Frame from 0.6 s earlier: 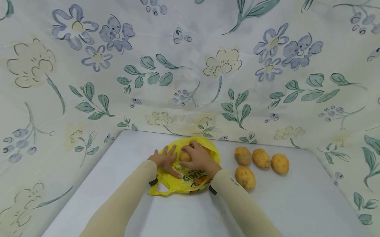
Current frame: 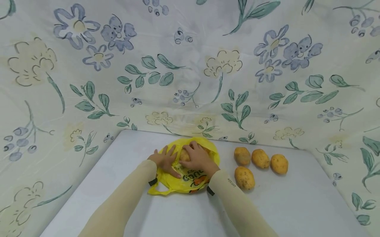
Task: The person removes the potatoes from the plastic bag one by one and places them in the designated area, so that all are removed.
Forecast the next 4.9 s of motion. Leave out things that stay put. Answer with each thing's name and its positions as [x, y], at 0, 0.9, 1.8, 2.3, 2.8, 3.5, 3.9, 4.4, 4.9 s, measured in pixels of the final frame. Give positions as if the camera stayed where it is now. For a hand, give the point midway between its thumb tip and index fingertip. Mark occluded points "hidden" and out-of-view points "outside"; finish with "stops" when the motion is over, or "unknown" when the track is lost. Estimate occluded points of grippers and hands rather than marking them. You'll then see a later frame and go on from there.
right hand: [172, 154] [173, 157] [172, 160] [172, 161] [172, 162] [174, 157] [173, 156] [168, 156] [166, 158]

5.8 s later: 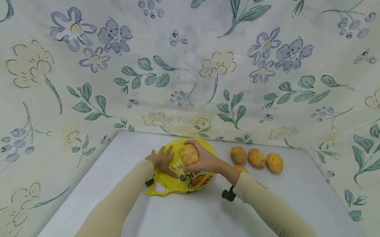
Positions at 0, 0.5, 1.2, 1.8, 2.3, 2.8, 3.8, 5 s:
large yellow potato: [189, 155] [199, 153] [216, 151] [231, 150] [244, 152] [256, 155] [258, 166] [264, 166]
right hand: [174, 155] [183, 154] [201, 151] [216, 149] [231, 150] [240, 154] [242, 163] [246, 163]

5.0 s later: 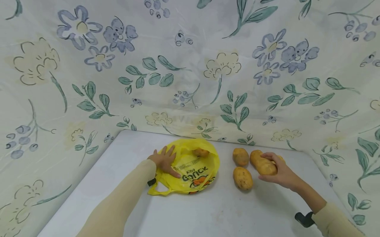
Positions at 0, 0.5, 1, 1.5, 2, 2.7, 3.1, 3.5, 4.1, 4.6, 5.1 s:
large yellow potato: [267, 167] [269, 171] [269, 175] [265, 180] [263, 179] [265, 178] [265, 177] [264, 177] stops
right hand: [249, 165] [253, 168] [252, 172] [250, 178] [249, 177] [250, 176] [250, 174] [252, 174] [262, 168] [267, 164] [264, 165]

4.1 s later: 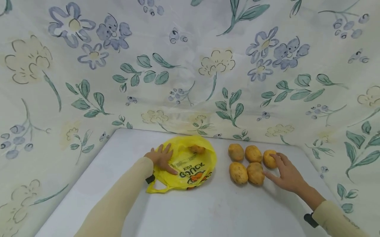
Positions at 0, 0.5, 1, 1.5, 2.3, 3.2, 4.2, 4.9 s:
right hand: [256, 163] [261, 159] [258, 160] [231, 155] [184, 168] [191, 160] [185, 147] [183, 144]

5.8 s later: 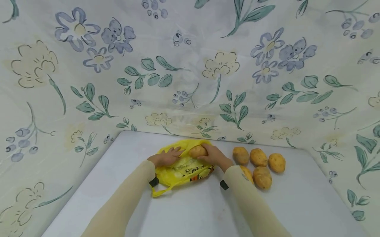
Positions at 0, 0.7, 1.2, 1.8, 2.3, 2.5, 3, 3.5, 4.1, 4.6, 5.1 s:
yellow potato: [198, 152] [200, 158] [195, 162] [194, 163] [190, 165] [191, 163] [195, 161] [204, 161] [238, 156] [260, 159] [272, 165]
right hand: [189, 150] [189, 156] [181, 161] [180, 163] [176, 165] [179, 162] [182, 162] [190, 160] [223, 153] [245, 155] [256, 159]

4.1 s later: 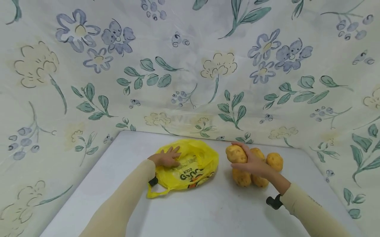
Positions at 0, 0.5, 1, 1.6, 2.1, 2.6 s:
yellow potato: [236, 155] [258, 158] [269, 164] [278, 174] [279, 178] [279, 178]
left hand: [172, 158] [172, 158] [172, 155] [165, 163] [161, 175] [160, 176]
right hand: [221, 153] [242, 154] [253, 159] [264, 169] [265, 174] [265, 173]

